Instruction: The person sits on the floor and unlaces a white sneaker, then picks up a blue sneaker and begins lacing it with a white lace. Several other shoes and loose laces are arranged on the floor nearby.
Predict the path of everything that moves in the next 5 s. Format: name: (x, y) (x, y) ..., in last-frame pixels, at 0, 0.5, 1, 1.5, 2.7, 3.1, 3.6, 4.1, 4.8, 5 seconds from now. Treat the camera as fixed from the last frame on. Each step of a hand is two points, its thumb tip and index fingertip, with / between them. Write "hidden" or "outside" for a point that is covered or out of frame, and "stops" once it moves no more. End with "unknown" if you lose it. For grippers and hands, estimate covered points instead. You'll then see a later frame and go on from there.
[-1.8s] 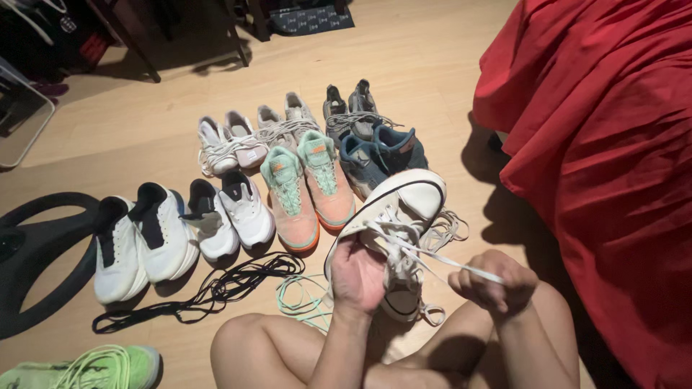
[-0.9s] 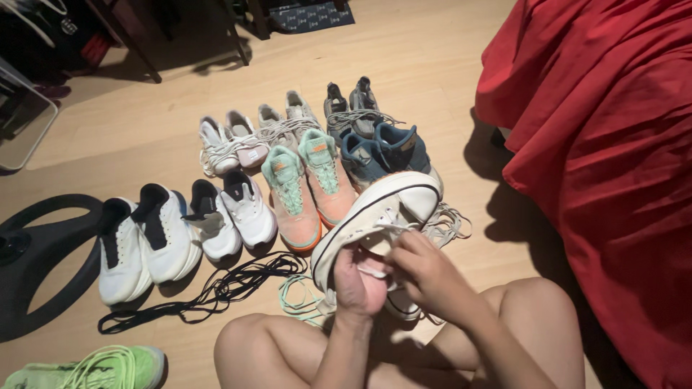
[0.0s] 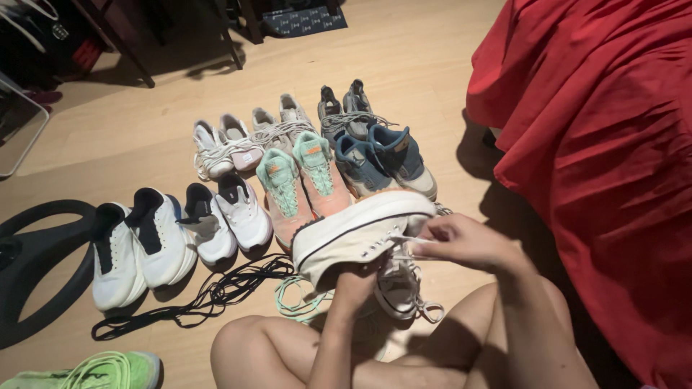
white canvas platform sneaker: (362, 231) (362, 235) (383, 241) (383, 238) (381, 230) (377, 230) (366, 223) (362, 225) (390, 257) (392, 251)
white shoelace: (405, 241) (411, 255) (469, 217) (406, 249) (394, 242) (401, 255) (393, 273) (387, 232) (407, 224) (396, 230)
left hand: (381, 259)/(383, 250) (374, 250)/(370, 244) (377, 244)/(382, 239) (387, 246)/(395, 261) (355, 239)/(373, 230) (353, 233)/(380, 220) (337, 226)/(367, 210) (360, 244)/(381, 228) (361, 241)/(395, 233) (366, 242)/(396, 236)
right hand: (418, 252)/(431, 257) (450, 269)/(431, 245) (537, 171)/(535, 168) (418, 259)/(423, 252) (400, 278)/(396, 268) (424, 279)/(412, 280) (426, 329)/(424, 335) (395, 243)/(399, 238) (439, 199)/(444, 191) (403, 264)/(414, 253)

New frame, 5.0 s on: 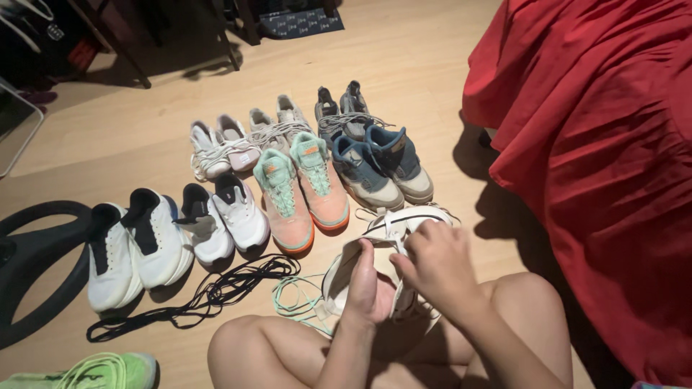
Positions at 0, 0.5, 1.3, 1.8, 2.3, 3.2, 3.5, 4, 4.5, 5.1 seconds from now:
white canvas platform sneaker: (387, 249) (348, 232) (356, 245) (394, 255) (379, 241) (352, 234) (352, 232) (346, 233) (346, 235) (345, 244)
white shoelace: (391, 227) (391, 238) (410, 227) (459, 211) (394, 245) (405, 240) (419, 221) (334, 232) (363, 236) (362, 236)
left hand: (361, 240)/(391, 233) (348, 234)/(361, 266) (366, 247)/(371, 249) (416, 295)/(399, 304) (392, 263)/(398, 267) (335, 225)/(347, 216) (327, 226)/(338, 214) (342, 232)/(349, 219) (329, 228)/(345, 219) (345, 234)/(356, 226)
right hand: (398, 261)/(409, 249) (415, 243)/(432, 259) (450, 199)/(453, 195) (499, 112)/(499, 117) (396, 261)/(402, 253) (492, 277)/(458, 278) (522, 237)/(500, 257) (365, 244)/(368, 233) (371, 251)/(374, 241) (360, 242)/(368, 242)

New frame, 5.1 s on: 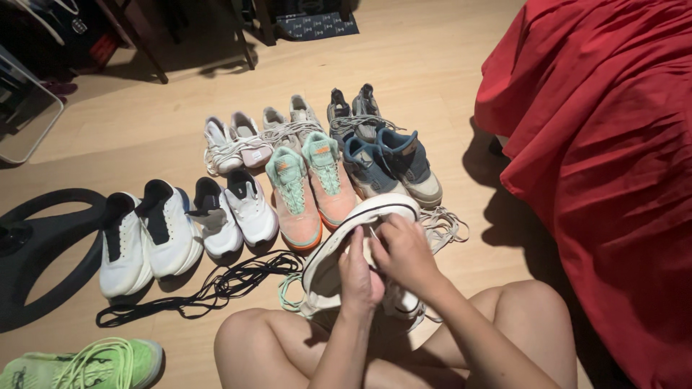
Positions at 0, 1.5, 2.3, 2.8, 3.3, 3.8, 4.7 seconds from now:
white canvas platform sneaker: (355, 240) (334, 238) (342, 243) (348, 232) (349, 251) (316, 251) (439, 255)
white shoelace: (373, 232) (362, 233) (414, 215) (391, 247) (441, 182) (426, 246) (471, 255)
white shoelace: (400, 272) (400, 272) (400, 272) (400, 272) (400, 272) (400, 272) (467, 271)
left hand: (356, 230)/(366, 223) (324, 224)/(337, 214) (363, 236)/(370, 240) (346, 223)/(359, 221) (366, 249)/(366, 239) (309, 250)/(310, 239) (440, 244)/(457, 228)
right hand: (371, 238)/(379, 238) (367, 242)/(369, 237) (424, 200)/(424, 197) (388, 245)/(388, 239) (445, 186)/(445, 198) (417, 247)/(409, 246) (474, 247)/(470, 242)

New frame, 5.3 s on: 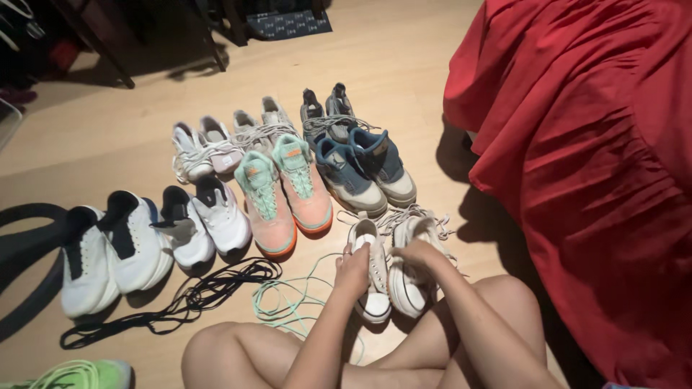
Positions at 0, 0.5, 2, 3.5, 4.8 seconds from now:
white canvas platform sneaker: (414, 265) (385, 271) (229, 87) (110, 182) (110, 182)
white canvas platform sneaker: (370, 272) (350, 289) (130, 83) (74, 195) (74, 195)
white shoelace: (447, 243) (447, 243) hidden (398, 262) (391, 244)
white shoelace: (447, 256) (447, 256) (447, 256) (447, 256) (407, 236)
left hand: (365, 274)/(368, 246) (363, 282)/(370, 273) (180, 139)/(191, 106) (325, 279)/(329, 272) (256, 242)/(261, 245)
right hand: (392, 252)/(408, 258) (375, 286)/(364, 264) (243, 77)/(225, 69) (380, 285)/(386, 278) (419, 225)/(415, 226)

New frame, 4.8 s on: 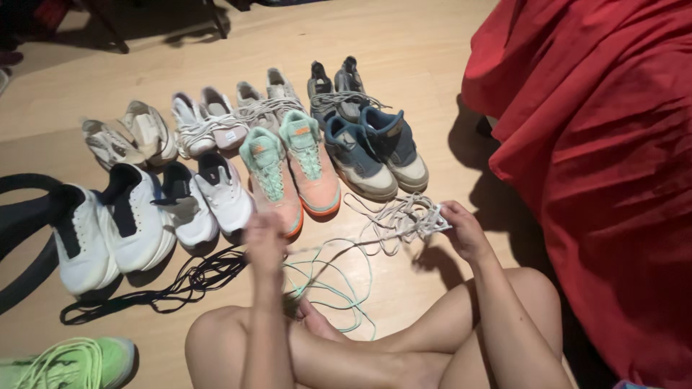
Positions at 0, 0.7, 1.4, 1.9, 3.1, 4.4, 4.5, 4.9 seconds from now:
white shoelace: (416, 227) (407, 232) (321, 193) (363, 253) (324, 226) (338, 216) (331, 217) (334, 204)
white shoelace: (432, 219) (419, 204) (431, 277) (426, 258) (394, 227) (341, 215) (327, 235) (345, 243)
left hand: (272, 217)/(277, 221) (395, 270)/(395, 268) (333, 191)/(327, 197) (362, 207)/(357, 215) (308, 199)/(303, 201) (302, 259)/(283, 255) (307, 246)/(299, 236) (363, 205)/(361, 193)
right hand: (444, 208)/(439, 208) (432, 162)/(423, 161) (314, 265)/(319, 205) (422, 262)/(425, 258) (416, 178)/(423, 178) (376, 153)/(358, 145) (356, 158)/(339, 151) (310, 165)/(283, 157)

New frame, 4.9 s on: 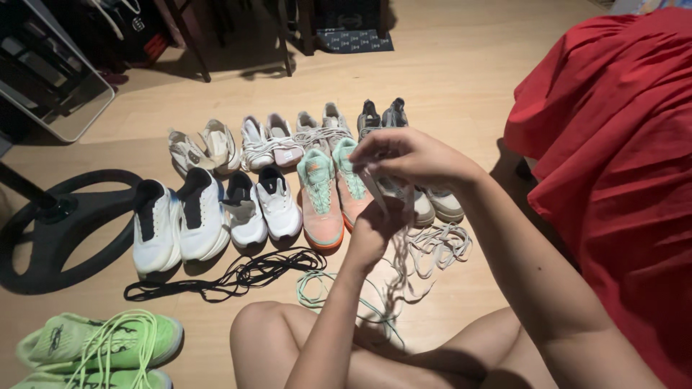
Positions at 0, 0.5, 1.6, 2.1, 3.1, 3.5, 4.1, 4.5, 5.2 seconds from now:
white shoelace: (384, 205) (386, 188) (352, 211) (344, 192) (266, 138) stops
white shoelace: (395, 232) (401, 215) (351, 211) (344, 191) (266, 138) stops
bunch of off-white laces: (441, 244) (441, 244) (441, 244) (441, 244) (473, 211) (477, 206) (454, 220) (457, 203) (469, 248)
blue and grey sneaker: (443, 203) (443, 203) (443, 203) (443, 203) (443, 203) (443, 203) (430, 181) (441, 181) (461, 210)
blue and grey sneaker: (416, 205) (416, 205) (416, 205) (416, 205) (416, 205) (416, 205) (393, 181) (405, 172) (424, 207)
left hand: (405, 215)/(403, 205) (402, 226)/(403, 215) (366, 179)/(367, 178) (306, 180)/(306, 169) (378, 223)/(371, 211) (420, 243)/(422, 239) (423, 202)/(413, 185) (428, 199)/(418, 194) (432, 275)/(431, 265)
right hand: (370, 168)/(350, 160) (406, 144)/(394, 124) (369, 221)/(358, 164) (384, 210)/(377, 211) (464, 178)/(460, 172) (495, 215)/(490, 208) (428, 268)/(426, 267) (455, 232)/(455, 233) (484, 245)/(473, 241)

